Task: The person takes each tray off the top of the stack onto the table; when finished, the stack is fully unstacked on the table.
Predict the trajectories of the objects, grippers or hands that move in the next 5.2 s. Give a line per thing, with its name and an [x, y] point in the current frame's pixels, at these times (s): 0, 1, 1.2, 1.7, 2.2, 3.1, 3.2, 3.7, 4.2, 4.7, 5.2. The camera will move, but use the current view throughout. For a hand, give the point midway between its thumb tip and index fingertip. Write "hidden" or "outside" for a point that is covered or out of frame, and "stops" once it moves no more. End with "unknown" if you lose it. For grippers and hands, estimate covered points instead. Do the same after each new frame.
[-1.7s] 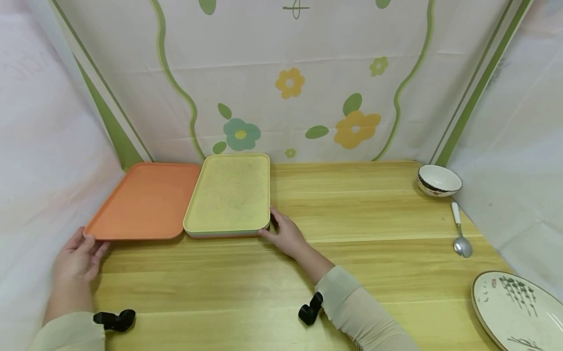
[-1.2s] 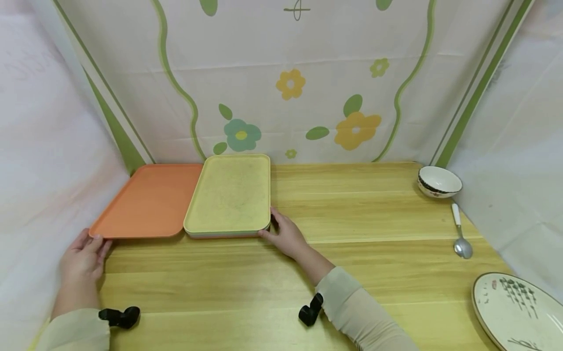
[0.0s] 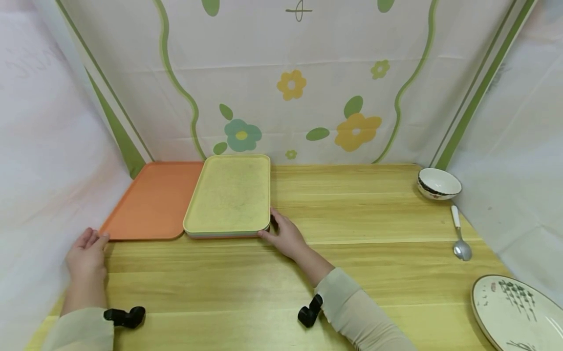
yellow plastic tray: [231, 191] [231, 191] [231, 191] [231, 191] [231, 191] [229, 187] [229, 187] [229, 187] [239, 181] [272, 177] [302, 182]
left hand: [96, 230] [177, 221] [181, 222] [185, 224] stops

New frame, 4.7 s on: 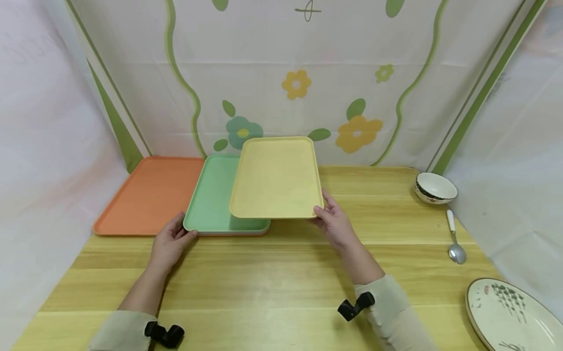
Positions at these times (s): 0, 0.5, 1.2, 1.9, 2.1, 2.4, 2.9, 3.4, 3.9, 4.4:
yellow plastic tray: [277, 176] [306, 183] [315, 193] [309, 193] stops
right hand: [317, 197] [349, 205] [356, 213] [348, 212] [347, 212] [346, 215] [347, 216] [344, 212] [323, 204] [291, 204]

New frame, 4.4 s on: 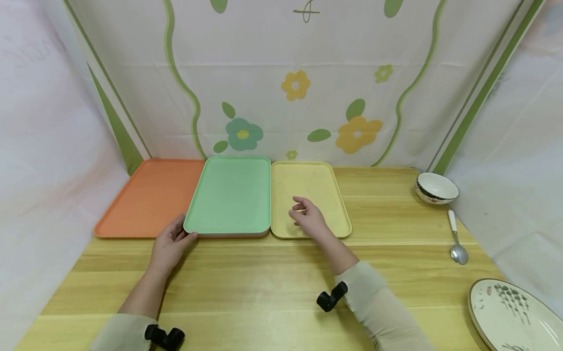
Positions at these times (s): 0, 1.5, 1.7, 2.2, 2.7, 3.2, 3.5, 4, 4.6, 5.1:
green plastic tray: [232, 193] [231, 191] [232, 190] [235, 188] [257, 180] [293, 169] [321, 169] [357, 176] [384, 187] [388, 191]
right hand: [291, 205] [266, 204] [264, 204] [271, 202] [296, 195] [334, 190] [362, 190] [404, 197] [435, 204] [438, 201]

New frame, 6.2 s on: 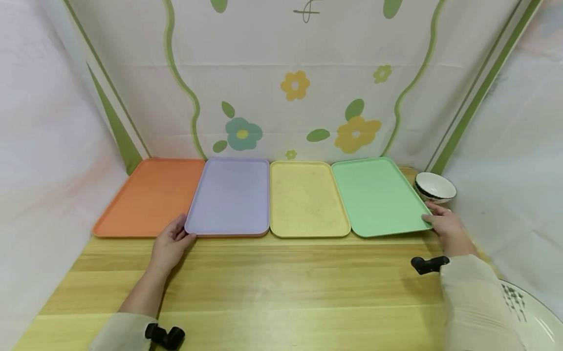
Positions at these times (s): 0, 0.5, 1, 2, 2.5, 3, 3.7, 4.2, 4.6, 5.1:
purple plastic tray: [231, 195] [231, 195] [231, 195] [231, 195] [231, 195] [231, 195] [231, 195] [231, 193] [234, 192] [257, 186]
right hand: [426, 208] [425, 212] [395, 193] [299, 195] [273, 203] [267, 209] [266, 209] [264, 199] [268, 197] [296, 191]

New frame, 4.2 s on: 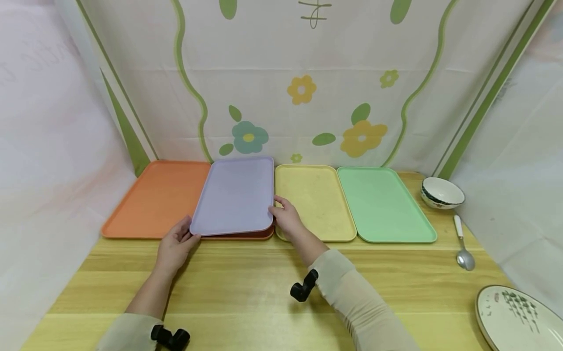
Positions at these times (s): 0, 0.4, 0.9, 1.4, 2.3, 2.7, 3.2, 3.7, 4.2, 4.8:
purple plastic tray: [238, 195] [240, 194] [263, 188] [288, 194] [309, 221] [311, 248] [307, 255] [304, 274] [304, 285] [305, 287]
right hand: [270, 202] [273, 200] [302, 194] [334, 193] [355, 198] [350, 210] [345, 218] [336, 231] [330, 239] [329, 243]

